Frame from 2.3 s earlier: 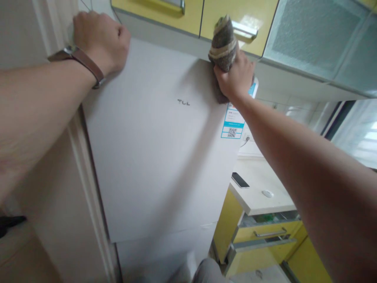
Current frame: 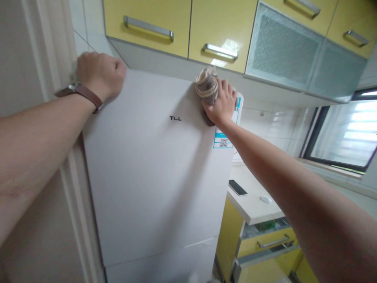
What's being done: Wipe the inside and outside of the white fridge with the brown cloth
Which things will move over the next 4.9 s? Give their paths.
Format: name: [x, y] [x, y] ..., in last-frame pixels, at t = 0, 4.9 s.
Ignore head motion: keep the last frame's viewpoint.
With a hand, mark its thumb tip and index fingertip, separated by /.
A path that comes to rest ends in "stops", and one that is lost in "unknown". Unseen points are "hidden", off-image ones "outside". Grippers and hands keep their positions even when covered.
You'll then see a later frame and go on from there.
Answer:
brown striped cloth: [207, 90] [224, 104]
right hand: [206, 95]/[212, 79] [216, 115]/[224, 99]

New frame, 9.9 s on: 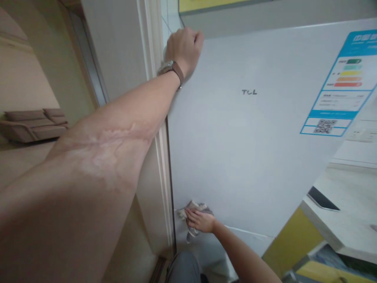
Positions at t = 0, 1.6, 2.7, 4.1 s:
brown striped cloth: [194, 218] [309, 2] [237, 162] outside
left hand: [199, 29]/[199, 48] [203, 31]/[198, 46] [206, 29]/[202, 46] [202, 30]/[194, 42]
right hand: [192, 224]/[189, 219] [298, 11]/[304, 8] [238, 177]/[229, 163] [362, 16]/[369, 14]

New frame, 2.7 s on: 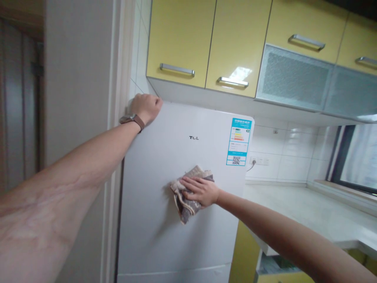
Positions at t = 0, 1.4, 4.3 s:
brown striped cloth: [190, 193] [238, 109] [228, 208]
left hand: [161, 100]/[160, 105] [158, 100]/[153, 102] [159, 104]/[148, 103]
right hand: [191, 207]/[183, 195] [234, 114]/[237, 112] [229, 220]/[222, 207]

